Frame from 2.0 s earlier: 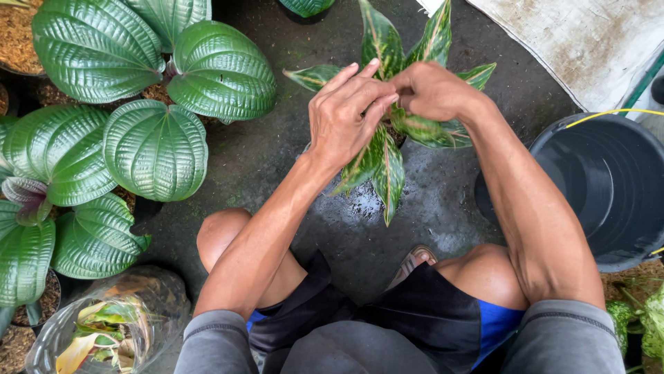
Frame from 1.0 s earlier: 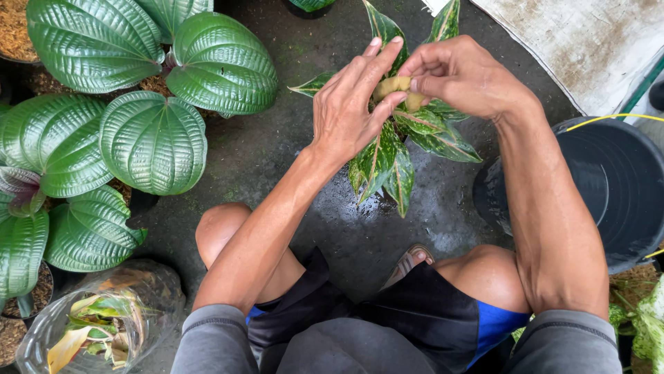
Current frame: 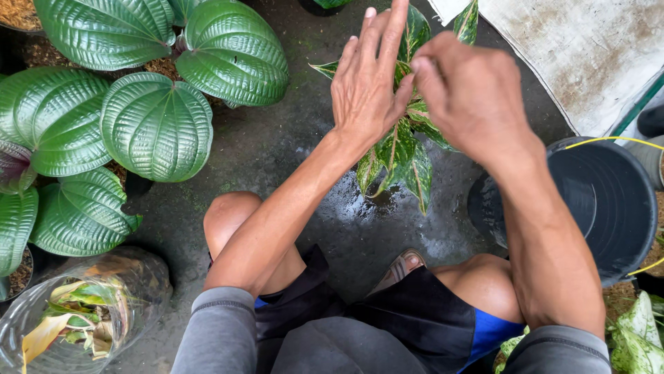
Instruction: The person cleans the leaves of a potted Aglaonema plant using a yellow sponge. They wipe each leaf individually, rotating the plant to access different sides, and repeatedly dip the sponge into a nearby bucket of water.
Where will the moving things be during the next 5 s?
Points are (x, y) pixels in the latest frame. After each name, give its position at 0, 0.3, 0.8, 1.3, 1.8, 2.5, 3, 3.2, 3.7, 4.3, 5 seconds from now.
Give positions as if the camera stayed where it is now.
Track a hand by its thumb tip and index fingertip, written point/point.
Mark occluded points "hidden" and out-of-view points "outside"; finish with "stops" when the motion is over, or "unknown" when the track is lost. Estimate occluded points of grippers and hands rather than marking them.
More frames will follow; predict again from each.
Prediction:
yellow sponge: (414, 80) (416, 74) (534, 57) (520, 71) hidden hidden hidden hidden (499, 72) (412, 108) (478, 84)
potted Aglaonema plant: (407, 110) (407, 110) (407, 110) (407, 110) (407, 110) (394, 110) (391, 125) (381, 126) (397, 122) stops
left hand: (407, 76)/outside (411, 81)/outside (416, 101)/(408, 98) (380, 88)/(355, 80) (326, 200)/(329, 187) (354, 142)/(350, 146) (336, 119)/(335, 115) (320, 73)/(325, 55) (413, 97)/(416, 66) (415, 104)/(421, 77) (403, 77)/(390, 22)
right hand: (421, 63)/(425, 61) (421, 51)/(427, 58) (507, 38)/(513, 44) (495, 69)/(504, 56) (496, 161)/(472, 144) (410, 153)/(406, 149) (398, 199)/(387, 182) (421, 191)/(415, 191) (487, 70)/(489, 54) (420, 114)/(403, 98) (496, 93)/(486, 65)

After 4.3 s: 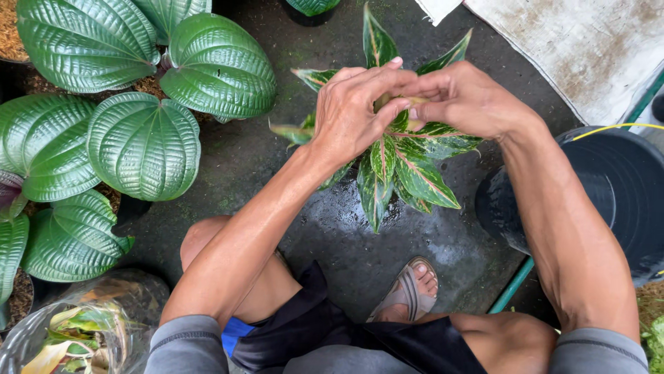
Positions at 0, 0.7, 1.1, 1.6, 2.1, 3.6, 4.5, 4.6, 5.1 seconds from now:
yellow sponge: (407, 109) (471, 77) (418, 134) (384, 133) (381, 134) (395, 154) (405, 122) (409, 120) (520, 121)
left hand: (408, 104)/(411, 75) (391, 76)/(370, 20) (395, 157)/(381, 165) (379, 150)/(385, 143) (374, 147)/(383, 141) (375, 124)/(375, 114) (410, 137)/(390, 100) (413, 139)/(393, 99) (373, 206)/(359, 219)
right hand: (415, 114)/(397, 100) (491, 84)/(477, 57) (431, 142)/(416, 124) (401, 139)/(393, 125) (399, 150)/(389, 136) (402, 141)/(401, 140) (419, 106)/(403, 104) (422, 103)/(406, 101) (537, 102)/(511, 93)

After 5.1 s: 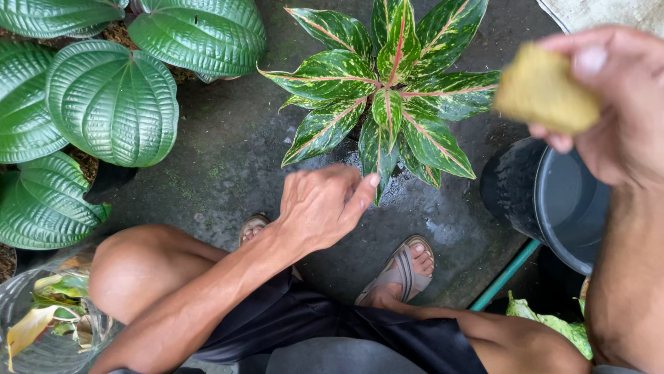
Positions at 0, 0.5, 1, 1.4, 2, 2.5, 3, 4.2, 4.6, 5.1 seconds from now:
yellow sponge: (545, 91) (408, 205) (392, 147) (383, 131) (376, 158) (386, 147) (381, 119) (364, 121) (354, 165) (400, 198)
left hand: (369, 182)/(354, 196) (383, 164)/(383, 125) (364, 154)/(369, 121) (353, 153)/(377, 125) (318, 136)/(376, 122) (374, 143)/(383, 108) (350, 149)/(365, 113) (336, 132)/(368, 117) (323, 130)/(377, 121) (382, 156)/(385, 132)
right hand: (569, 69)/(538, 57) (415, 212)/(395, 201) (404, 153)/(387, 138) (404, 156)/(380, 134) (392, 184)/(370, 175) (415, 158)/(394, 137) (400, 133)/(382, 114) (390, 138)/(368, 121) (378, 178)/(360, 162) (423, 207)/(408, 191)

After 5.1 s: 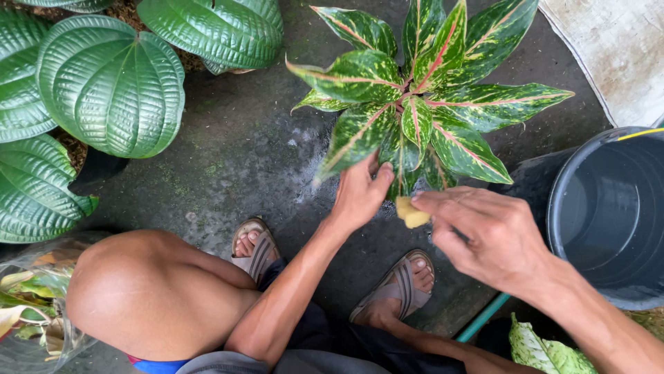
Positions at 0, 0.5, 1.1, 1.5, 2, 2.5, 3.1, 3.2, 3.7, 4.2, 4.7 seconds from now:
yellow sponge: (412, 211) (417, 232) (376, 131) (383, 108) (370, 139) (359, 157) (353, 199) (349, 216) (411, 275) (416, 211) (421, 161)
left hand: (390, 166)/(393, 142) (393, 169)/(392, 125) (352, 130)/(365, 129) (350, 125)/(363, 124) (347, 123)/(363, 126) (354, 128)/(370, 132) (358, 135)/(377, 116) (359, 134)/(375, 109) (377, 158)/(371, 118) (338, 181)/(346, 170) (339, 109)/(344, 102)
right hand: (436, 221)/(421, 204) (429, 235)/(417, 220) (396, 149)/(391, 124) (395, 136)/(391, 113) (389, 153)/(379, 133) (384, 169)/(366, 155) (372, 222)/(357, 204) (376, 229)/(362, 208) (423, 278)/(419, 272) (413, 145)/(414, 139) (416, 125)/(415, 120)

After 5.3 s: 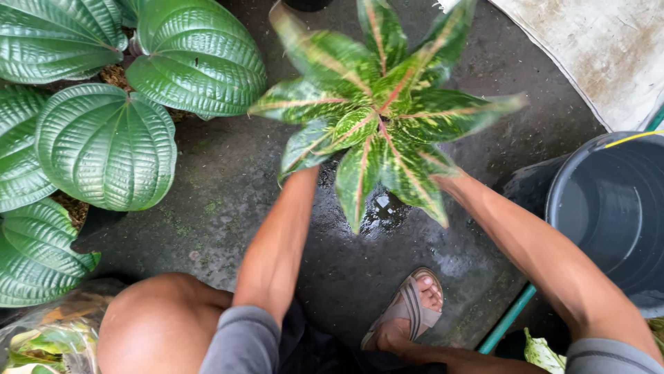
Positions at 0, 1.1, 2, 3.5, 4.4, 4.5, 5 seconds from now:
yellow sponge: hidden (383, 121) hidden (417, 168) (418, 127) (411, 138) hidden
potted Aglaonema plant: (380, 116) (379, 97) stops
left hand: (335, 85)/(346, 89) (348, 138)/(371, 115) (313, 121)/(372, 109) (364, 143)/(372, 105) (372, 129)/(371, 115) (364, 122)/(361, 116) (351, 82)/(364, 81)
right hand: (392, 167)/(387, 165) (397, 127)/(385, 108) (393, 140)/(384, 129) (426, 165)/(409, 155) (424, 123)/(418, 108) (419, 137)/(412, 123) (385, 121)/(380, 105)

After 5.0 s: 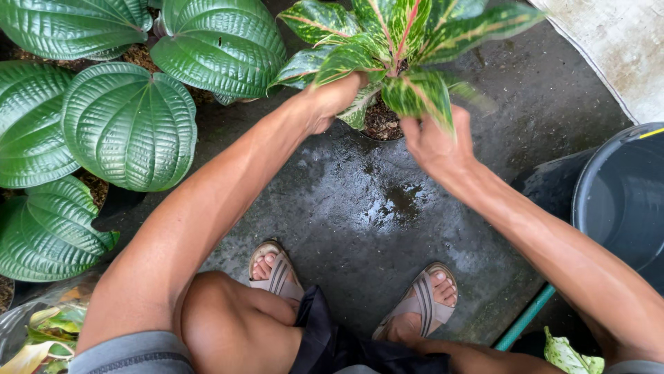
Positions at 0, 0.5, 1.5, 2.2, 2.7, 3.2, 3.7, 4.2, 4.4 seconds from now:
yellow sponge: hidden hidden hidden (394, 189) (448, 201) (406, 140) (391, 116) (388, 103) (377, 125)
left hand: (370, 72)/(383, 71) (366, 90)/(379, 84) (355, 135)/(371, 105) (370, 137)/(378, 129) (368, 112)/(380, 113) (377, 134)/(376, 105) (371, 125)/(386, 112) (369, 122)/(388, 114) (352, 111)/(387, 103)
right hand: (405, 110)/(400, 94) (392, 112)/(385, 107) (384, 163)/(381, 160) (417, 195)/(399, 178) (471, 203)/(450, 188) (423, 144)/(419, 113) (418, 120)/(397, 104) (421, 102)/(399, 95) (410, 125)/(389, 115)

